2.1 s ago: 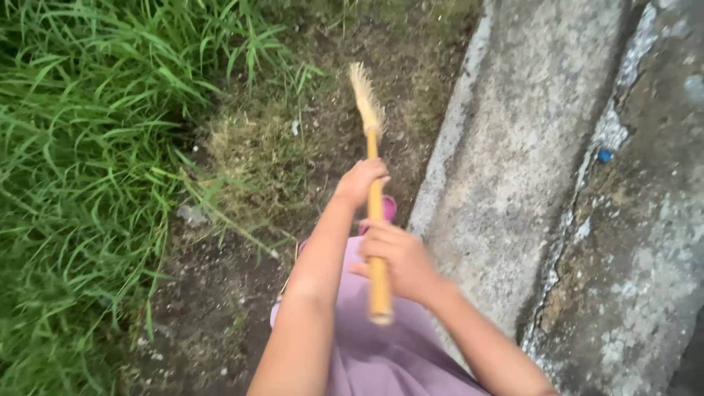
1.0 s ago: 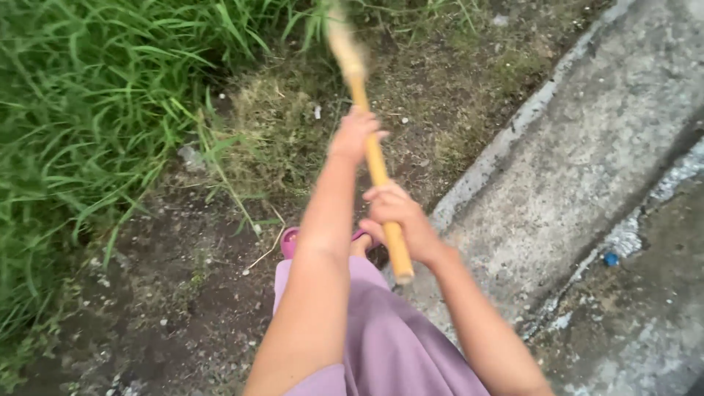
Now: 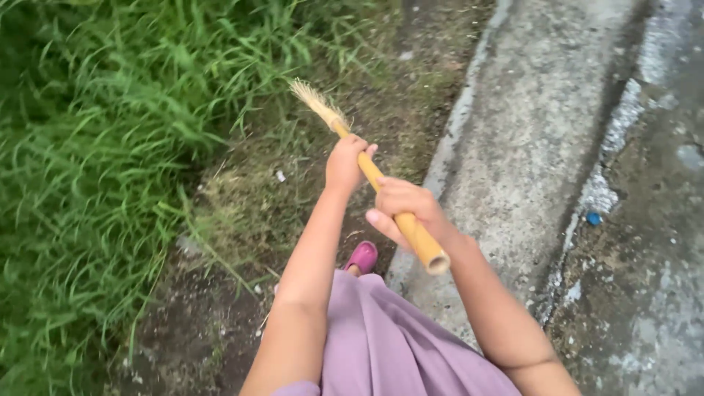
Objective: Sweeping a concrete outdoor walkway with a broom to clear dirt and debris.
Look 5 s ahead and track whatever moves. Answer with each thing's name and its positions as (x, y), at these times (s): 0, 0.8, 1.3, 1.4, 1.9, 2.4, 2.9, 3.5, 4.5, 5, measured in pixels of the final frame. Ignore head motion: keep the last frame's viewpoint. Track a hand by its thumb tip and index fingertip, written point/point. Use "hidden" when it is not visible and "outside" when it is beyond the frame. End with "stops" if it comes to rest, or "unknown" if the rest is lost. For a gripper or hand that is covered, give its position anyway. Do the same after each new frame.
straw broom with bamboo handle: (357, 154) outside outside outside outside outside outside outside outside outside
left hand: (373, 146)/(364, 151) (424, 3)/(425, 9) outside outside outside outside outside outside outside outside
right hand: (369, 212)/(386, 218) outside outside outside outside outside outside outside outside outside

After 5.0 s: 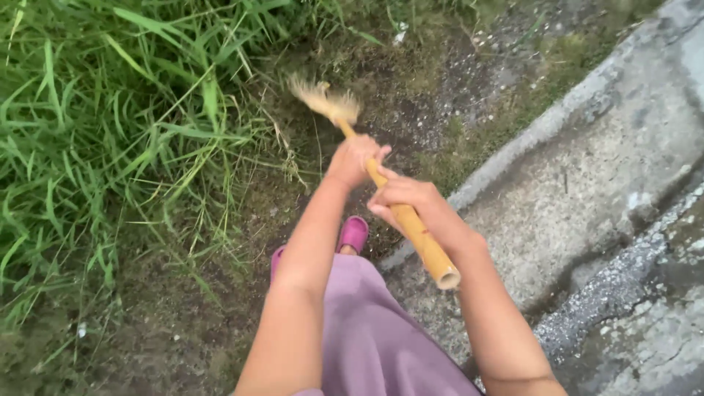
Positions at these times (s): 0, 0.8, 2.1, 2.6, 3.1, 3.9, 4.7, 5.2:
straw broom with bamboo handle: (363, 154) (354, 154) (206, 253) (202, 289) (120, 353) outside outside outside
left hand: (387, 146)/(372, 156) (373, 149)/(358, 159) (257, 242)/(245, 246) (249, 269)/(243, 273) (183, 336)/(179, 336) (225, 356)/(223, 357) outside outside
right hand: (378, 214)/(377, 209) (351, 228)/(352, 221) (210, 310)/(209, 309) (155, 381)/(160, 378) outside outside outside outside

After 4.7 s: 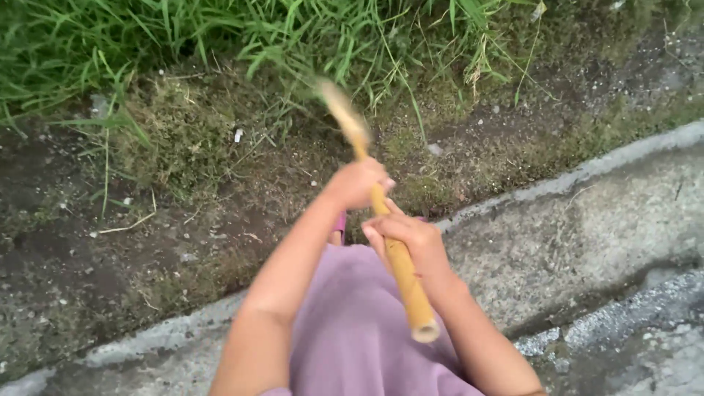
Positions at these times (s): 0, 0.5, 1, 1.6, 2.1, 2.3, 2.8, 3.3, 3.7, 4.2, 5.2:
straw broom with bamboo handle: (372, 179) (346, 175) (321, 194) (307, 218) (159, 214) (193, 255) (164, 251) (262, 297) (243, 276) (81, 289) (13, 191)
left hand: (390, 184)/(378, 188) (355, 176)/(350, 175) (334, 189)/(324, 191) (320, 218)/(320, 213) (220, 210)/(210, 207) (250, 249)/(242, 241) (207, 244)/(210, 240) (294, 286)/(292, 285) (269, 271)/(272, 266) (154, 281)/(149, 270) (102, 169)/(95, 173)
right hand: (370, 225)/(369, 226) (326, 206)/(334, 204) (321, 273)/(328, 267) (274, 273)/(276, 263) (145, 291)/(146, 287) (131, 320)/(136, 314) (110, 316)/(114, 305) (185, 368)/(199, 367) (186, 348)/(196, 343) outside outside

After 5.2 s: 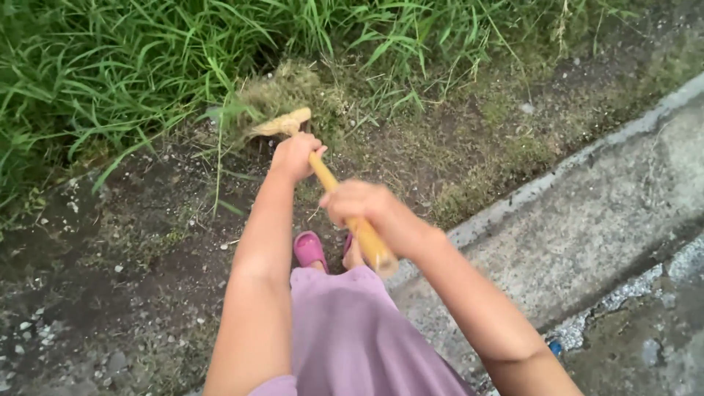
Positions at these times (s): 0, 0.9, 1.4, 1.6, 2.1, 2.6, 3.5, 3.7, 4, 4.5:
straw broom with bamboo handle: (315, 163) (337, 185) (325, 143) (328, 149) (347, 179) (355, 167) (328, 128) (333, 111) (388, 179) (331, 147)
left hand: (324, 150)/(314, 155) (361, 214)/(361, 208) (338, 210)/(343, 211) (335, 194)/(345, 196) (374, 216)/(373, 219) (381, 213)/(378, 210) (348, 152)/(347, 153) (348, 132)/(349, 134) (411, 226)/(409, 223) (342, 171)/(342, 174)
right hand: (341, 238)/(346, 225) (388, 268)/(389, 236) (351, 208)/(350, 182) (360, 221)/(359, 194) (392, 266)/(392, 239) (400, 266)/(403, 237) (373, 205)/(369, 174) (371, 187)/(370, 154) (425, 279)/(424, 247) (364, 222)/(359, 189)

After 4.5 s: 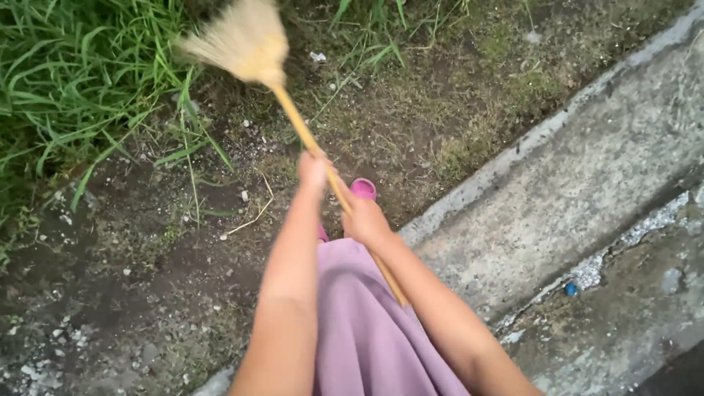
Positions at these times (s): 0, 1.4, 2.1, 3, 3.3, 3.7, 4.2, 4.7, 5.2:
straw broom with bamboo handle: (303, 130) (274, 124) (336, 94) (381, 76) (382, 149) (340, 92) (388, 144) (338, 56) (354, 82)
left hand: (322, 151)/(323, 155) (298, 121)/(300, 125) (346, 91)/(353, 97) (376, 67)/(384, 71) (387, 138)/(394, 142) (350, 98)/(354, 97) (438, 143)/(409, 123) (372, 69)/(350, 54) (390, 93)/(370, 79)
right hand: (347, 212)/(337, 177) (352, 189)/(329, 147) (386, 165)/(378, 123) (428, 144)/(415, 96) (439, 192)/(421, 160) (398, 169)/(388, 125) (459, 195)/(441, 156) (396, 139)/(384, 88) (412, 129)/(399, 115)

